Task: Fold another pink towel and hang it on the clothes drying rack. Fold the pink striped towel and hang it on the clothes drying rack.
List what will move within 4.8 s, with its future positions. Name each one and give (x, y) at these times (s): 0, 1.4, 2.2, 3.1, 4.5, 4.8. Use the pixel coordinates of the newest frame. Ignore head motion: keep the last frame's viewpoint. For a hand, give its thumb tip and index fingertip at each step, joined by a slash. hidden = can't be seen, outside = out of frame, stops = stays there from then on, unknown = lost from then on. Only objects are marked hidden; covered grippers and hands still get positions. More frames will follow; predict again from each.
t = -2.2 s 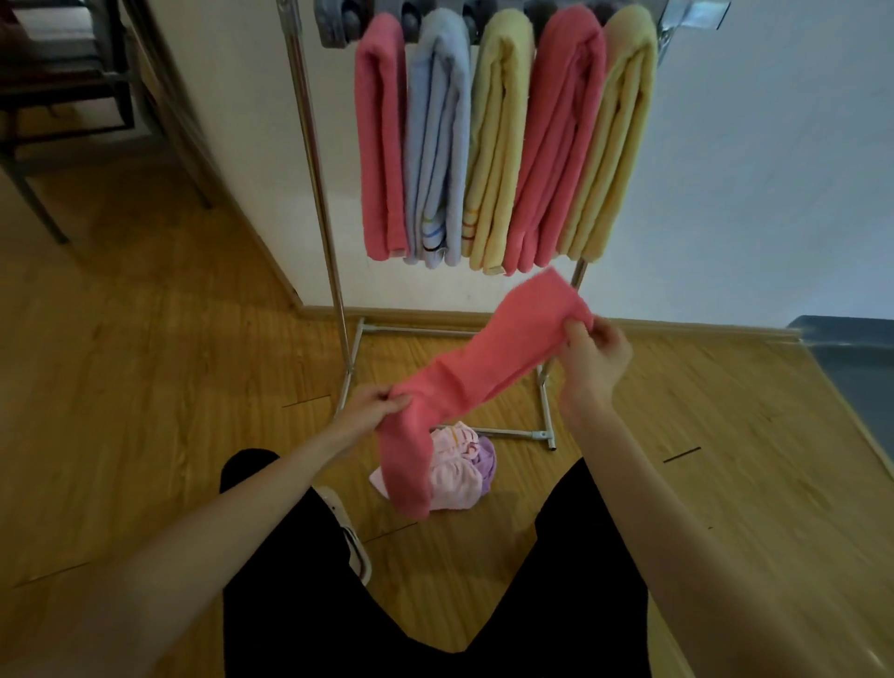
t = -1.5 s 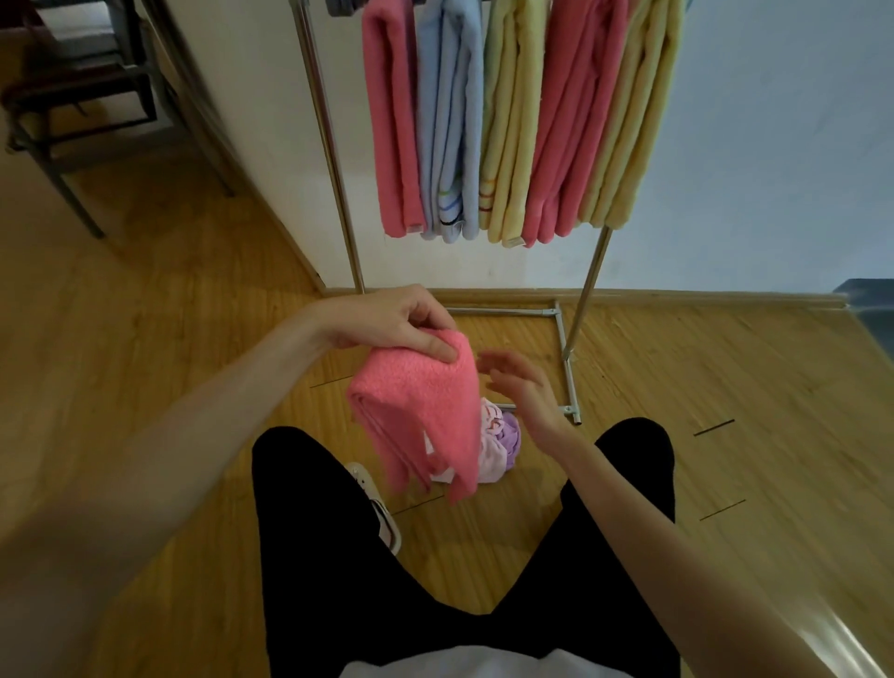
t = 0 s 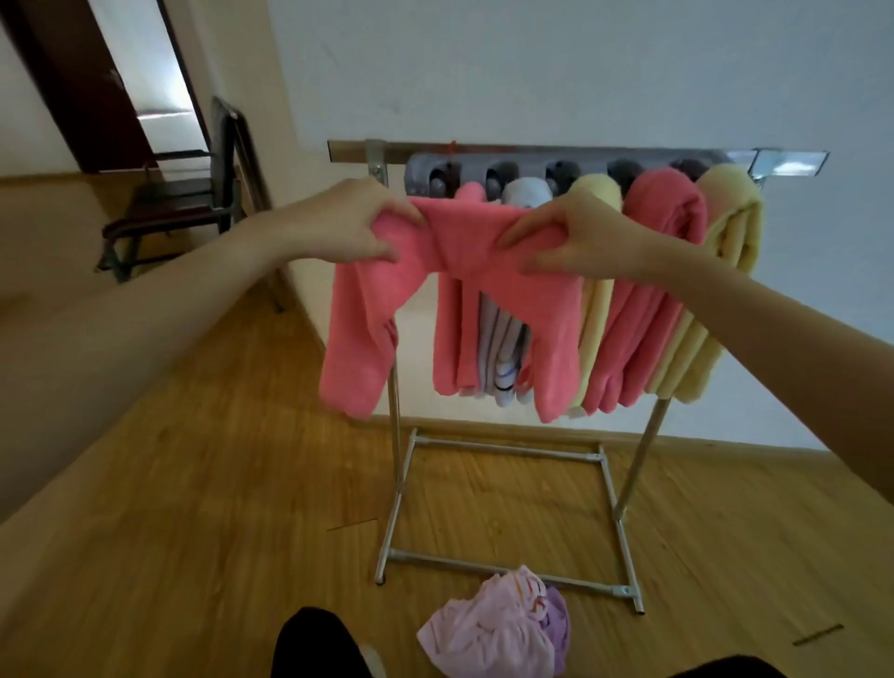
coral pink towel: (468, 238) (469, 212) (475, 240) (457, 238) hidden hidden
light pink striped towel: (492, 632) (492, 632) (492, 632) (492, 632) (502, 648) (497, 674)
left hand: (402, 253)/(429, 215) (428, 268)/(433, 214) (456, 338)/(453, 320) (387, 295)/(389, 301) (496, 598)/(492, 593) (513, 586)/(509, 582)
right hand: (522, 259)/(498, 240) (506, 271)/(488, 230) (516, 298)/(516, 275) (482, 318)/(478, 310) (561, 614)/(565, 593) (552, 607)/(553, 587)

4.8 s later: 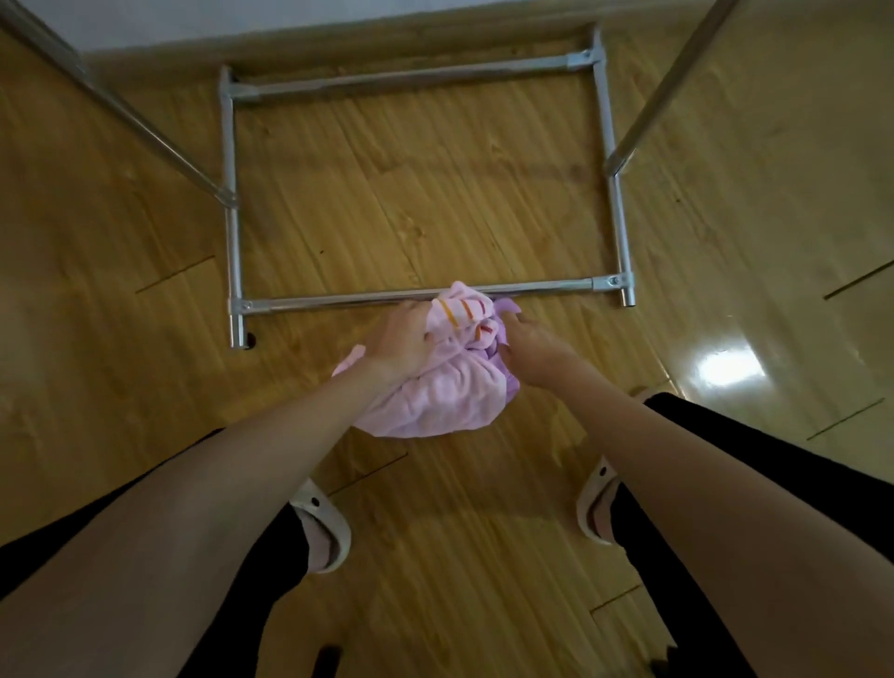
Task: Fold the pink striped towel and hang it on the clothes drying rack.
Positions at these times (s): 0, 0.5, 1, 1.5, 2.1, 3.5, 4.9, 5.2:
light pink striped towel: (444, 377) (443, 371) (432, 429) hidden hidden hidden hidden hidden
left hand: (439, 329)/(433, 321) (439, 330)/(440, 343) (389, 350)/(399, 357) (177, 596)/(224, 579) unknown
right hand: (501, 350)/(504, 315) (477, 329)/(465, 306) (494, 356)/(492, 365) unknown

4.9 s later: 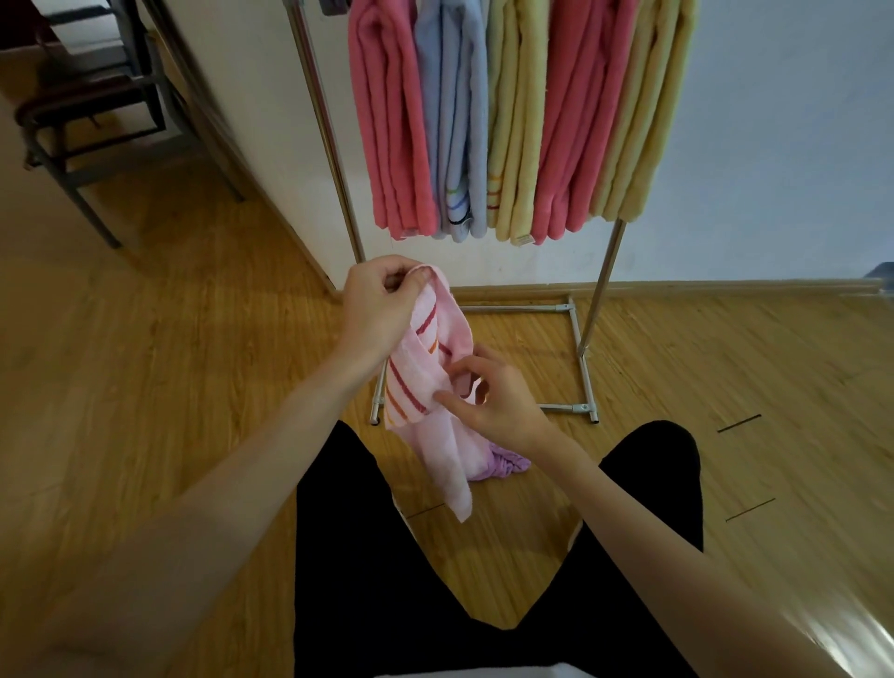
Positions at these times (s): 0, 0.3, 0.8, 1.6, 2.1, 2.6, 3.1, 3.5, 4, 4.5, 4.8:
light pink striped towel: (433, 384) (445, 386) (455, 365) (491, 400) (498, 405) (491, 404) (483, 406) (479, 392) (478, 363) (473, 332) (493, 331)
left hand: (420, 265)/(432, 264) (407, 261)/(419, 261) (386, 229)/(394, 237) (442, 345)/(500, 341) (472, 370)/(492, 373) (501, 324)/(499, 323) (508, 286)/(510, 287) (509, 261)/(492, 279) (468, 329)/(427, 240) (477, 373)/(468, 353) (467, 384)/(460, 383)
right hand: (438, 395)/(446, 384) (479, 352)/(489, 358) (545, 272)/(541, 268) (544, 263)/(553, 238) (541, 277)/(525, 263) (536, 275)/(524, 265) (515, 283)/(509, 271) (514, 289)/(508, 261) (505, 241)/(499, 228) (502, 195)/(502, 185) (606, 213)/(600, 203)

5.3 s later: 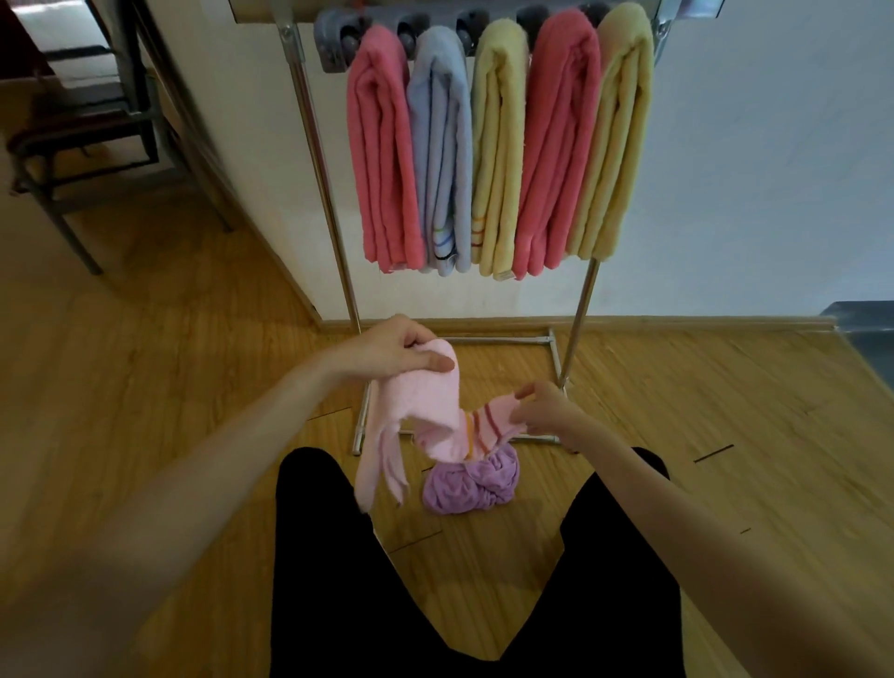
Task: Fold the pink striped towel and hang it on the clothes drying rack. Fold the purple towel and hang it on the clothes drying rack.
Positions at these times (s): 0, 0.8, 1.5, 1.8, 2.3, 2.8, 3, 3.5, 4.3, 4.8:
light pink striped towel: (423, 394) (420, 323) (257, 102) outside outside (290, 33) (296, 43) (305, 91) (299, 127) (336, 184)
left hand: (452, 365)/(434, 373) (400, 308)/(389, 320) (239, 134)/(248, 93) (192, 50)/outside (249, 45)/outside (290, 88)/(292, 57) (306, 108)/(308, 68) (314, 161)/(288, 124) (263, 201)/(256, 197) (347, 279)/(340, 274)
right hand: (517, 421)/(518, 401) (470, 305)/(474, 307) (357, 140)/(325, 120) (325, 55)/(300, 21) (332, 96)/(318, 12) (361, 120)/(348, 51) (362, 135)/(349, 73) (348, 153)/(355, 131) (336, 194)/(343, 177) (382, 265)/(385, 247)

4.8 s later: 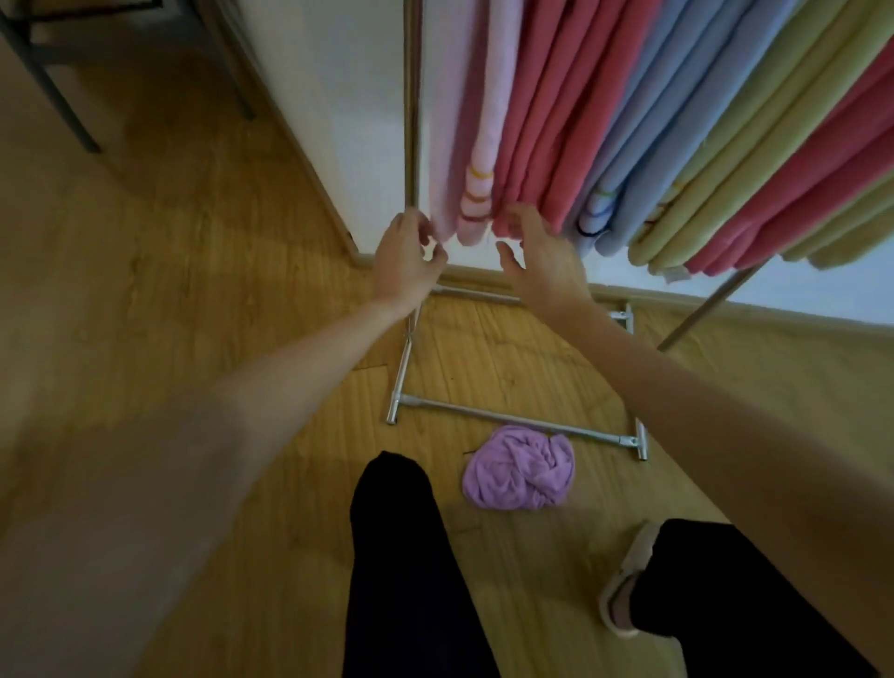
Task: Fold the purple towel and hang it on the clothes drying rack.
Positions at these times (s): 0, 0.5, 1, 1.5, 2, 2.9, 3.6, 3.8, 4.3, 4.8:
purple towel: (518, 468) (518, 468) (532, 466) (524, 465) (547, 475) (767, 660) outside outside (679, 604) (607, 575)
left hand: (439, 247)/(430, 240) (497, 425)/(491, 394) (529, 470)/(529, 460) (542, 481)/(538, 485) (528, 445)/(528, 454) (616, 472)/(631, 464) (792, 538)/(738, 461) (713, 539)/(703, 510) (629, 446)/(648, 451) (600, 426)/(618, 433)
right hand: (504, 240)/(512, 211) (588, 448)/(597, 417) (574, 480)/(571, 458) (571, 492)/(565, 475) (601, 481)/(602, 476) outside outside outside (876, 480)/(862, 511) (698, 569)/(690, 548)

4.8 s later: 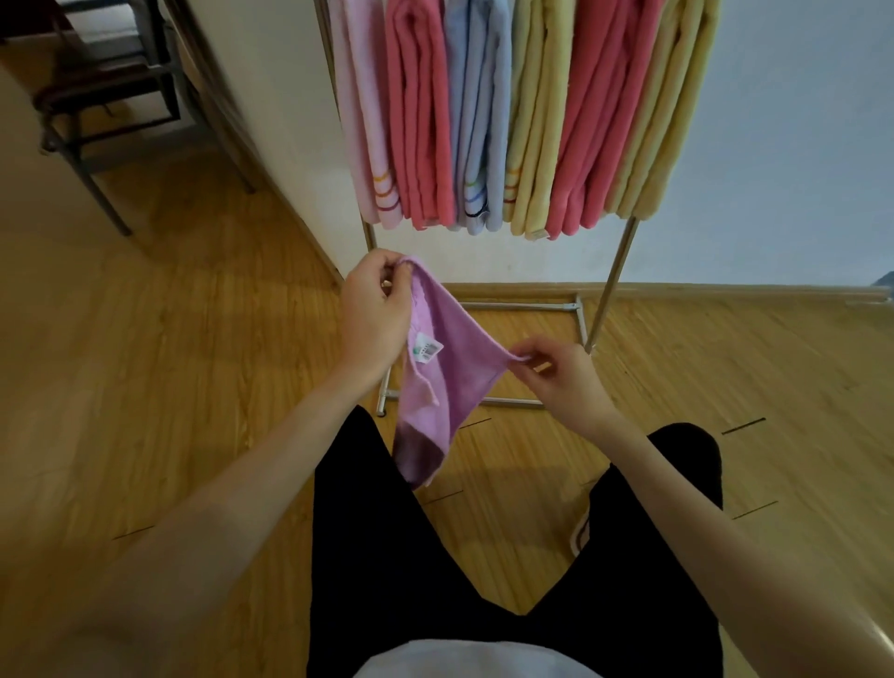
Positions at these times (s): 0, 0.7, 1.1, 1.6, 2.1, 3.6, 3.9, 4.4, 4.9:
purple towel: (447, 366) (450, 380) (458, 369) (467, 378) (516, 371) (541, 377) (526, 365) (511, 346) (534, 342)
left hand: (404, 260)/(415, 264) (411, 255)/(419, 261) (428, 246)/(437, 251) (399, 274)/(402, 284) (441, 234)/(448, 234) (543, 292)/(527, 289) (545, 261)/(538, 269) (549, 223)/(519, 231) (569, 204)/(552, 195)
right hand: (509, 368)/(505, 357) (480, 390)/(458, 375) (456, 375)/(460, 371) (531, 316)/(535, 309) (597, 267)/(597, 259) (592, 224)/(578, 218) (579, 229)/(569, 221) (561, 224)/(545, 215) (589, 207)/(576, 182)

